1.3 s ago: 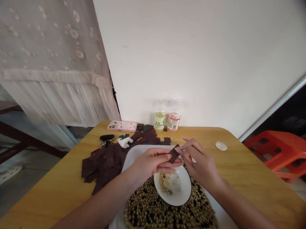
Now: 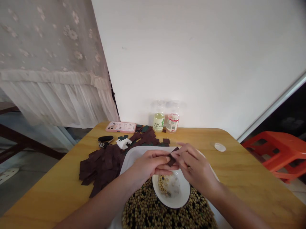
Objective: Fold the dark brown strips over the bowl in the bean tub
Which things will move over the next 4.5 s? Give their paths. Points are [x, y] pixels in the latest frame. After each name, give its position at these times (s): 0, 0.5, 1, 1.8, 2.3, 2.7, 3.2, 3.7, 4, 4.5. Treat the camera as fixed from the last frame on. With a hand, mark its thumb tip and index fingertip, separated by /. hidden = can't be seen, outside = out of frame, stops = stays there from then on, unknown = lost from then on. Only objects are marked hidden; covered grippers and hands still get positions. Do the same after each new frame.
right hand: [180, 157]/[184, 169] [182, 156]/[183, 167] [183, 149]/[188, 160] [179, 154]/[180, 163] [179, 155]/[180, 164] [178, 156]/[178, 165] [179, 155]/[179, 164] stops

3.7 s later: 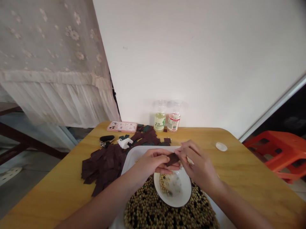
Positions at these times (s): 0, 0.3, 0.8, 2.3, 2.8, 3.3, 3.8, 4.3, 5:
dark brown fabric strip: [172, 159] [172, 158] [170, 153] [171, 153] [170, 154] [168, 149] [167, 151] [167, 151] [171, 147]
left hand: [172, 158]/[178, 158] [172, 157]/[177, 156] [170, 155]/[175, 151] [169, 155]/[176, 152] [168, 154]/[176, 151] [164, 150]/[166, 147] [167, 149]/[166, 148] [168, 148]/[163, 152] [170, 152]/[170, 148]

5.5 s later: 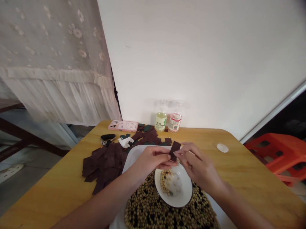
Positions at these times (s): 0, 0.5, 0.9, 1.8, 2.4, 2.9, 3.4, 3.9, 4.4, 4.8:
dark brown fabric strip: [175, 151] [176, 155] [176, 158] [177, 159] [176, 160] [176, 156] [176, 152] [175, 152] stops
left hand: [174, 156]/[175, 156] [174, 161]/[177, 159] [174, 161]/[178, 159] [174, 161]/[178, 159] [175, 161]/[179, 160] [175, 159]/[177, 158] [174, 157]/[176, 156] [173, 155]/[176, 152] [172, 154]/[175, 150] [171, 153]/[174, 149]

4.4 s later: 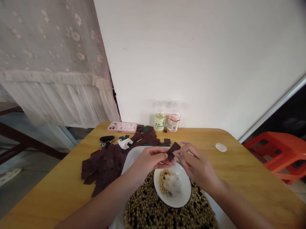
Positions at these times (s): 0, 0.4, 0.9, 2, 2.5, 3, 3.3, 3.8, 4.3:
dark brown fabric strip: [173, 151] [172, 150] [174, 152] [172, 155] [171, 157] [170, 156] [171, 156] [167, 148] [171, 154]
left hand: [170, 155]/[173, 151] [169, 154]/[172, 149] [171, 157]/[175, 155] [168, 155]/[173, 154] [171, 157]/[174, 154] [170, 157]/[172, 152] [169, 156]/[172, 152] [165, 150]/[166, 146] [172, 157]/[170, 156]
right hand: [180, 156]/[181, 166] [183, 155]/[184, 165] [180, 156]/[182, 166] [181, 151]/[192, 163] [179, 155]/[186, 168] [178, 157]/[180, 167] [179, 157]/[181, 167] [180, 158]/[179, 167] [181, 154]/[188, 167]

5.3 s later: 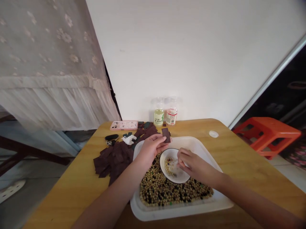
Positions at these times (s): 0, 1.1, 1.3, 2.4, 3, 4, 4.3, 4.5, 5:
dark brown fabric strip: [166, 135] [105, 216] [105, 216] [105, 216] hidden hidden hidden hidden hidden
left hand: [166, 138]/[165, 137] [111, 145]/[113, 135] [124, 134]/[127, 128] [152, 130]/[150, 127] [153, 125]/[154, 124] [173, 154]/[172, 147] [170, 148]/[172, 143] [170, 148]/[173, 143] [171, 149]/[174, 148]
right hand: [180, 163]/[184, 169] [201, 183]/[197, 180] [194, 190]/[193, 187] [206, 183]/[197, 184] [199, 167]/[192, 169] [177, 143]/[175, 140] [176, 146]/[174, 144] [176, 147]/[173, 145] [175, 149]/[173, 148]

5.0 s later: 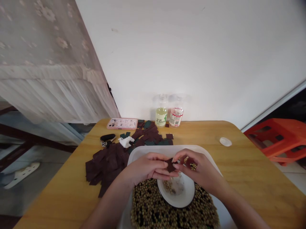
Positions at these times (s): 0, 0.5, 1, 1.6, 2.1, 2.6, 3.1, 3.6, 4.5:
dark brown fabric strip: [171, 165] [170, 163] [170, 162] [173, 161] [173, 161] [175, 161] [175, 159] [176, 161] [177, 160]
left hand: [171, 166]/[175, 164] [169, 163]/[169, 160] [169, 163]/[169, 158] [172, 162]/[174, 158] [173, 157]/[173, 162] [175, 161]/[176, 163] stops
right hand: [177, 164]/[174, 163] [177, 160]/[177, 160] [179, 159]/[180, 157] [182, 163]/[181, 161] [184, 165]/[180, 168] [186, 167]/[183, 172] [187, 169]/[184, 176] [185, 170]/[187, 181] [185, 173]/[186, 183]

